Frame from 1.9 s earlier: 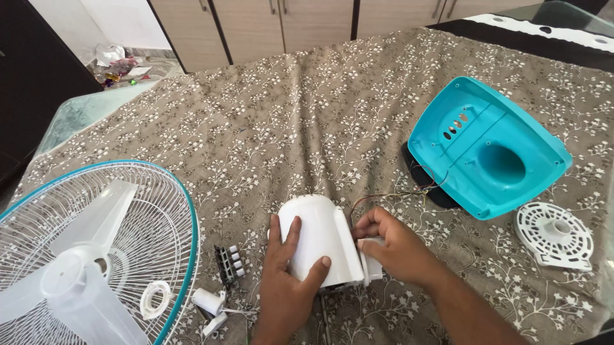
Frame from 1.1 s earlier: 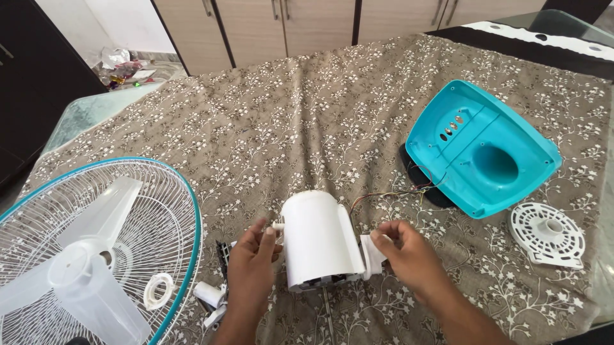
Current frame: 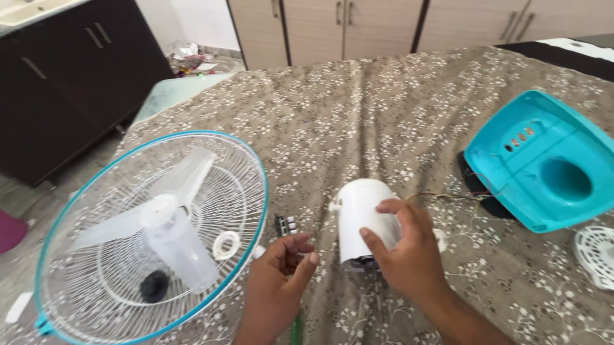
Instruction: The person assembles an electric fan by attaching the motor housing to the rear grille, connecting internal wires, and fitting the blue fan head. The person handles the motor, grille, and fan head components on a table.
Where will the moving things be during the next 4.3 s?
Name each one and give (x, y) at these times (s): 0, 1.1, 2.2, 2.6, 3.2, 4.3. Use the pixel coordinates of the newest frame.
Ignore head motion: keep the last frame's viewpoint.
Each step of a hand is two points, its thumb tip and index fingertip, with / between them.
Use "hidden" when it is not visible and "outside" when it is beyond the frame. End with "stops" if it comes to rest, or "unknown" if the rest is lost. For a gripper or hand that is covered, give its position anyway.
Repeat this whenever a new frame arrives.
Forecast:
white fan motor housing with wires: (367, 222) (336, 291) stops
round white slotted motor cover: (600, 255) hidden (565, 241) (565, 245) outside (322, 338)
left hand: (314, 256)/(307, 240) (123, 304)/(29, 342) (307, 299)/(308, 292) (298, 284)/(301, 274) (307, 266)/(319, 260) (294, 303)/(305, 288)
right hand: (366, 232)/(382, 211) (318, 296)/(321, 273) (516, 237)/(562, 223) (532, 238)/(573, 237) (407, 306)/(438, 269) (370, 285)/(347, 294)

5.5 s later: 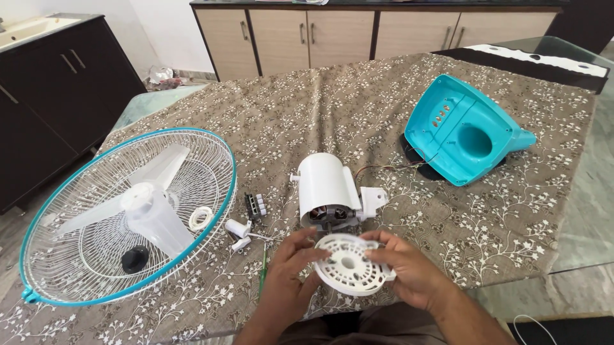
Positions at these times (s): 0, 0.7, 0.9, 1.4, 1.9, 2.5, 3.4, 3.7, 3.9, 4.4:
white fan motor housing with wires: (326, 190) (326, 190) (326, 190) (326, 190) (326, 190) (326, 190) (332, 181) (329, 178) (330, 168) (342, 164)
round white slotted motor cover: (349, 264) (334, 255) (335, 252) (337, 251) (333, 248) (335, 234) (333, 215) (331, 211) (336, 206) (341, 203)
left hand: (326, 272)/(324, 251) (321, 263)/(314, 255) (322, 258)/(315, 248) (326, 268)/(318, 245) (326, 257)/(319, 226) (319, 240)/(309, 221) (322, 230)/(304, 180) (323, 224)/(298, 178) (334, 221)/(301, 189) (336, 221)/(334, 222)
right hand: (372, 244)/(361, 239) (350, 264)/(350, 254) (348, 258)/(350, 248) (351, 267)/(355, 257) (348, 264)/(354, 252) (341, 249)/(354, 238) (349, 227)/(360, 198) (345, 223)/(351, 202) (350, 209)/(361, 179) (350, 192)/(350, 166)

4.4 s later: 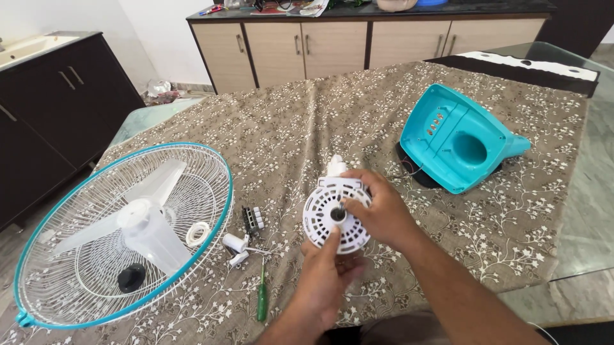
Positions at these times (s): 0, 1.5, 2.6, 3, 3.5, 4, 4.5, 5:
white fan motor housing with wires: (335, 182) (333, 182) (330, 225) (333, 230) (325, 231) (327, 237) (333, 228) (330, 229)
round white slotted motor cover: (338, 216) (346, 215) (332, 204) (333, 199) (326, 199) (324, 204) (336, 203) (333, 205)
left hand: (333, 234)/(332, 235) (317, 207)/(311, 184) (328, 232)/(300, 184) (325, 228)/(296, 181) (297, 209)/(294, 180) (301, 213)/(300, 183) (359, 238)/(320, 194) (360, 233)/(320, 193)
right hand: (347, 204)/(346, 178) (370, 198)/(362, 185) (336, 243)/(357, 177) (340, 234)/(357, 176) (335, 237)/(349, 178) (322, 211)/(326, 188) (336, 192)/(337, 183) (334, 192)/(329, 186)

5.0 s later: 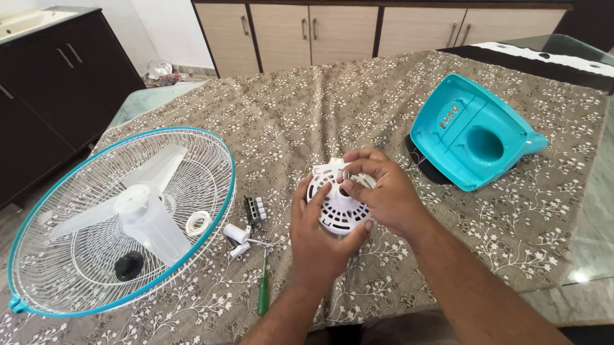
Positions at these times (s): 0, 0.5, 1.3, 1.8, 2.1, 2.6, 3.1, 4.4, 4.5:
white fan motor housing with wires: (339, 225) (348, 229) (350, 230) (349, 231) (350, 236) (348, 234) (348, 235) (342, 238) (342, 238)
left hand: (368, 229)/(327, 186) (349, 202)/(333, 175) (345, 191)/(340, 178) (343, 188)/(343, 183) (353, 199)/(346, 187) (364, 208)/(307, 148) (361, 215)/(320, 152) (321, 195)/(323, 174) (324, 199)/(323, 174)
right hand: (342, 186)/(338, 180) (357, 186)/(339, 171) (368, 212)/(353, 161) (378, 193)/(366, 163) (366, 192)/(362, 164) (362, 200)/(361, 166) (360, 198)/(356, 176) (366, 201)/(362, 174) (367, 199)/(362, 173)

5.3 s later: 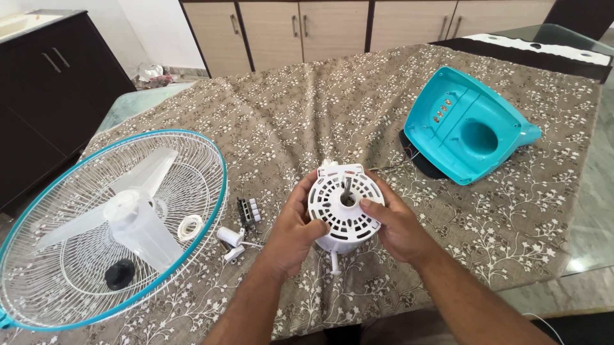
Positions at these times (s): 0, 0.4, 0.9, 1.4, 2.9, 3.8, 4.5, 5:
white fan motor housing with wires: (340, 241) (339, 231) (342, 214) (345, 219) (345, 228) (347, 228) (341, 218) (323, 228)
round white slotted motor cover: (345, 204) (347, 209) (353, 239) (353, 245) (365, 250) (367, 254) (347, 242) (323, 247)
left hand: (325, 230)/(318, 172) (328, 231)/(320, 178) (327, 207)/(337, 196) (328, 209)/(344, 207) (345, 220)/(335, 185) (352, 223)/(333, 197) (323, 216)/(331, 194) (326, 209)/(319, 212)
right hand: (366, 199)/(361, 173) (371, 226)/(361, 176) (366, 199)/(356, 197) (362, 203)/(355, 204) (354, 214)/(358, 220) (349, 215)/(373, 220) (375, 193)/(359, 189) (341, 204)/(326, 197)

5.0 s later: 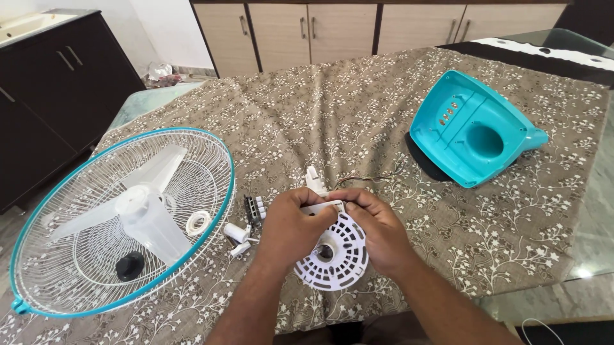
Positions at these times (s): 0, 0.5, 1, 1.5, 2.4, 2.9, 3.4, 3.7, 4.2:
white fan motor housing with wires: (329, 230) (327, 228) (337, 220) (341, 222) (324, 223) (316, 242) (336, 248) (337, 234) (329, 234)
round white slotted motor cover: (329, 248) (328, 245) (343, 228) (346, 233) (306, 239) (279, 211) (317, 198) (332, 185) (327, 187)
left hand: (332, 211)/(325, 214) (334, 207)/(324, 214) (323, 234)/(312, 187) (327, 260)/(311, 189) (348, 277)/(260, 229) (275, 242)/(297, 219) (299, 217)/(325, 225) (311, 197)/(323, 207) (303, 200)/(314, 217)
right hand: (347, 207)/(333, 199) (350, 211)/(333, 197) (367, 211)/(352, 185) (363, 253)/(357, 192) (356, 243)/(348, 206) (402, 212)/(382, 211) (398, 222)/(405, 207) (391, 231)/(408, 212) (390, 230)/(407, 209)

